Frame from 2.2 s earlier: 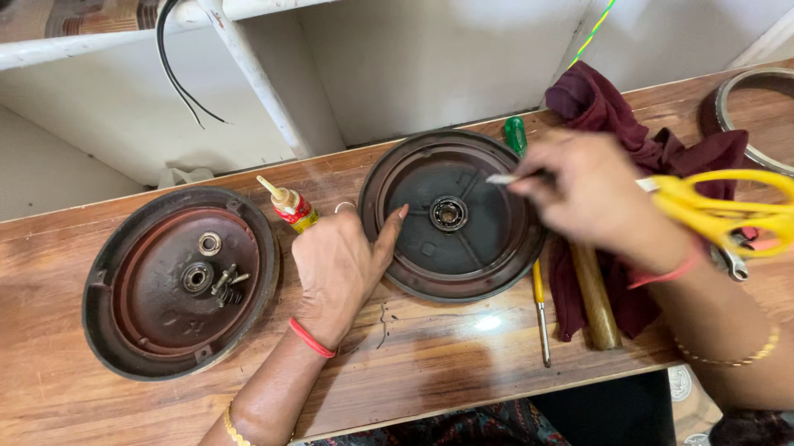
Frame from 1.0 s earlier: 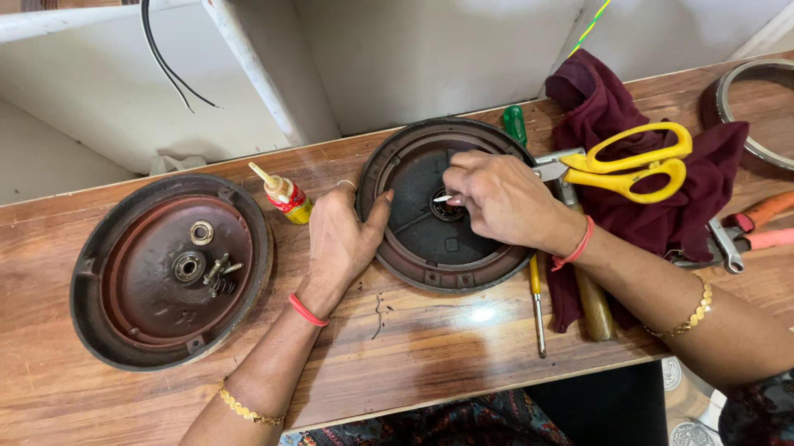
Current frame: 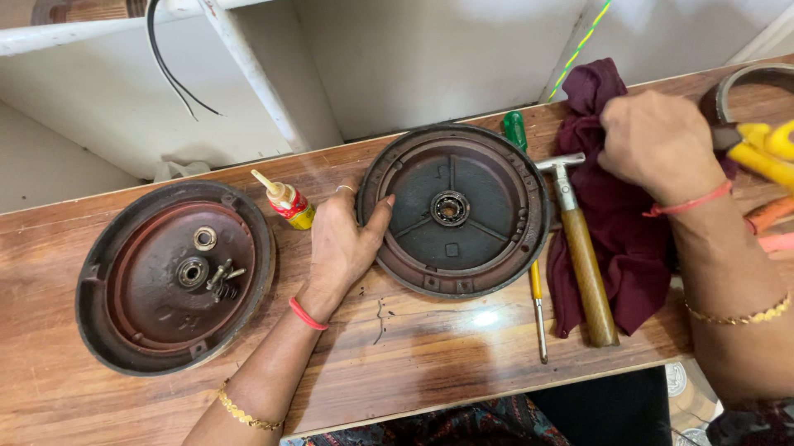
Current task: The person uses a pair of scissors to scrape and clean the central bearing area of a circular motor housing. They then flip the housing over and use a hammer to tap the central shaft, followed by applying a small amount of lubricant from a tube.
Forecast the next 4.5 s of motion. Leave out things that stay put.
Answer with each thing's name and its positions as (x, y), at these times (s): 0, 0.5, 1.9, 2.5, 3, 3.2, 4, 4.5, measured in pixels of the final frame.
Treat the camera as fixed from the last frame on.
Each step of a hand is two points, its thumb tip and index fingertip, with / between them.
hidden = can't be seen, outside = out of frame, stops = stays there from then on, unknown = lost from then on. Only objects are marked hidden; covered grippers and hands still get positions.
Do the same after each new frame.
yellow-handled scissors: (738, 140) (772, 131) (577, 182) (564, 156) (582, 187) (585, 182) (566, 211) (521, 208)
left hand: (388, 200)/(370, 177) (388, 198)/(370, 176) (387, 204)/(361, 191) (386, 203)/(363, 187) (388, 203)/(363, 186) (391, 201)/(353, 172) (432, 220)/(423, 219) (400, 196)/(395, 199)
right hand: (619, 137)/(627, 138) (588, 147)/(619, 124) (478, 210)/(466, 200) (470, 209)/(469, 201) (478, 198)/(473, 191) (467, 188)/(473, 174) (457, 226)/(451, 211) (522, 216)/(505, 198)

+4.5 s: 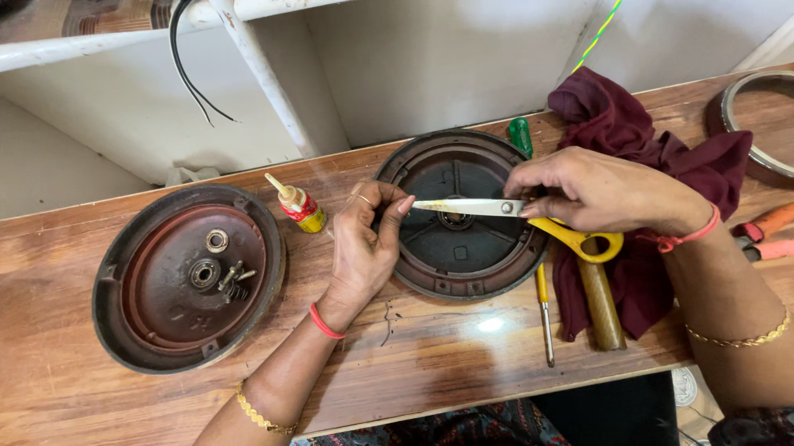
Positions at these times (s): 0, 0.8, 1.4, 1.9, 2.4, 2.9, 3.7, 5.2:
yellow-handled scissors: (524, 211) (454, 194) (436, 199) (470, 203) (566, 183) (578, 184) (560, 190) (543, 183)
left hand: (406, 200)/(401, 203) (470, 269)/(448, 224) (455, 258)/(424, 190) (476, 288)/(460, 213) (399, 216)/(360, 170) (392, 226)/(350, 182) (385, 223)/(356, 176) (395, 235)/(357, 189)
right hand: (525, 218)/(508, 201) (454, 217)/(454, 208) (448, 222)/(440, 210) (489, 230)/(453, 159) (552, 214)/(530, 211) (563, 205)/(536, 177) (547, 211)/(524, 186) (532, 205)/(509, 187)

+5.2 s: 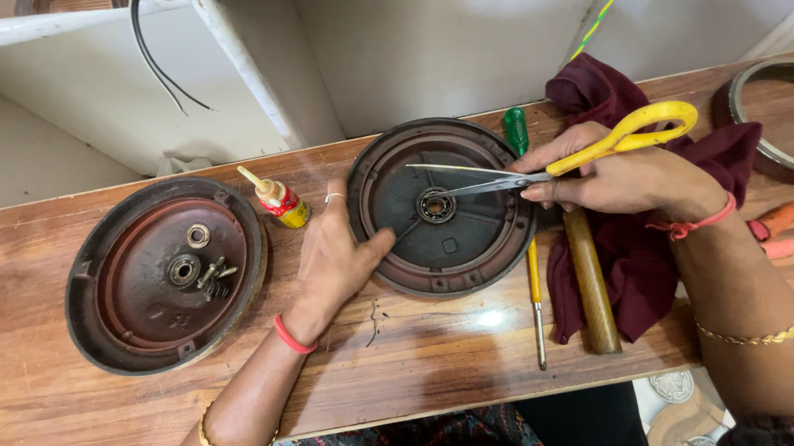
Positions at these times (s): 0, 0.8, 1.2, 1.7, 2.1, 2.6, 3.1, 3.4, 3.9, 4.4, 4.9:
yellow-handled scissors: (541, 177) (534, 185) (532, 182) (536, 178) (534, 179) (571, 161) (671, 214) (742, 247) (528, 167) (537, 164) (535, 163)
left hand: (386, 232)/(347, 184) (378, 195)/(348, 175) (393, 226)/(332, 166) (377, 219)/(343, 163) (373, 212)/(344, 159) stops
right hand: (529, 200)/(505, 181) (523, 207)/(502, 205) (521, 203)/(498, 195) (523, 200)/(515, 201) (521, 202)/(524, 209) (563, 185)/(554, 184) (694, 234)/(673, 198) (669, 272)/(641, 247) (522, 193)/(499, 166) (536, 177)/(519, 168) (529, 169)/(515, 169)

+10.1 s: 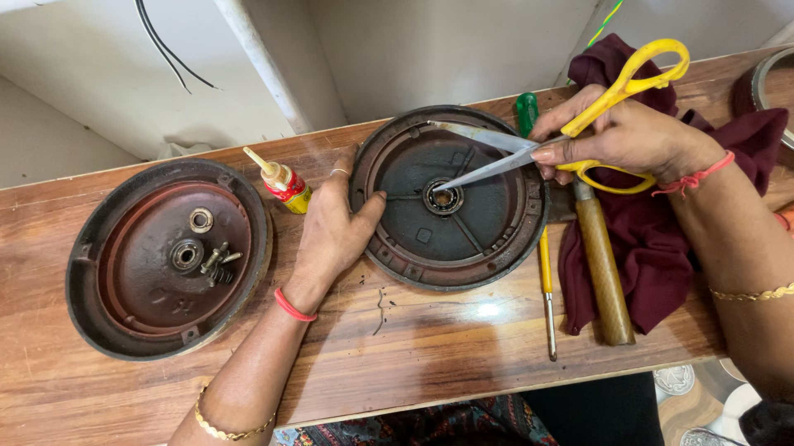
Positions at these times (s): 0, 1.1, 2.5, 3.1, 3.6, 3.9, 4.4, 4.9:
yellow-handled scissors: (547, 147) (546, 148) (542, 125) (544, 124) (555, 136) (548, 154) (547, 147) (551, 145)
left hand: (378, 196)/(350, 143) (401, 230)/(341, 162) (383, 192)/(362, 156) (388, 189)/(367, 156) (384, 208)/(356, 162) stops
right hand: (541, 159)/(530, 162) (546, 157)/(532, 159) (509, 144)/(532, 150) (522, 108)/(528, 129) (520, 143)/(544, 162) (511, 170)/(541, 171) (511, 165)/(531, 171) (520, 155)/(542, 169)

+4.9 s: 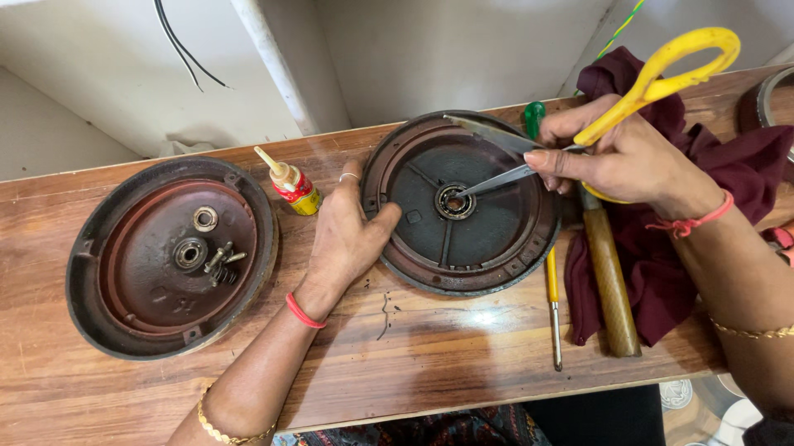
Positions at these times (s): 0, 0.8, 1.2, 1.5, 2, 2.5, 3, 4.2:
yellow-handled scissors: (562, 152) (559, 142) (564, 140) (557, 151) (550, 172) (548, 133) (545, 127) (558, 156)
left hand: (390, 206)/(366, 159) (388, 213)/(367, 152) (401, 230)/(354, 185) (394, 198)/(361, 139) (388, 208)/(361, 151) (387, 205)/(366, 149) (390, 200)/(376, 145) (391, 205)/(367, 161)
right hand: (531, 162)/(552, 176) (525, 150)/(541, 165) (531, 146)/(540, 163) (523, 159)/(542, 176) (513, 191)/(544, 178) (509, 146)/(537, 162) (515, 123)/(520, 135) (523, 173)/(534, 176)

